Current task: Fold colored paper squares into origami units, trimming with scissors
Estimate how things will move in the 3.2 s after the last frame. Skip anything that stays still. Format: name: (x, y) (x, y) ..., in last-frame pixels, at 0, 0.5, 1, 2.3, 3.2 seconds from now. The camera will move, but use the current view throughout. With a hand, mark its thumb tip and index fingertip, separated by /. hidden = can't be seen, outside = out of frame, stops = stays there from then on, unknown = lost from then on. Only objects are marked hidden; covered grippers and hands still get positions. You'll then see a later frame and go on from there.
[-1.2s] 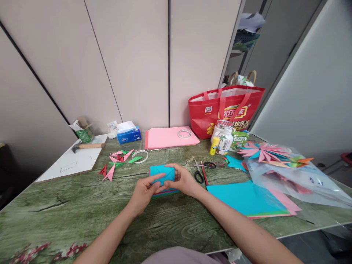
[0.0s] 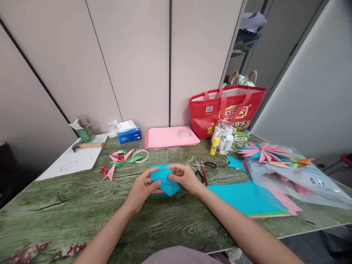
folded blue origami paper: (166, 182) (165, 185) (165, 186) (164, 189) (165, 191)
left hand: (163, 182)/(161, 168) (163, 179)/(164, 185) (163, 179)/(161, 188) (164, 181)/(157, 191) (163, 179)/(159, 188)
right hand: (168, 178)/(166, 171) (166, 176)/(166, 174) (166, 180)/(163, 174) (164, 189)/(164, 181) (163, 193)/(166, 187)

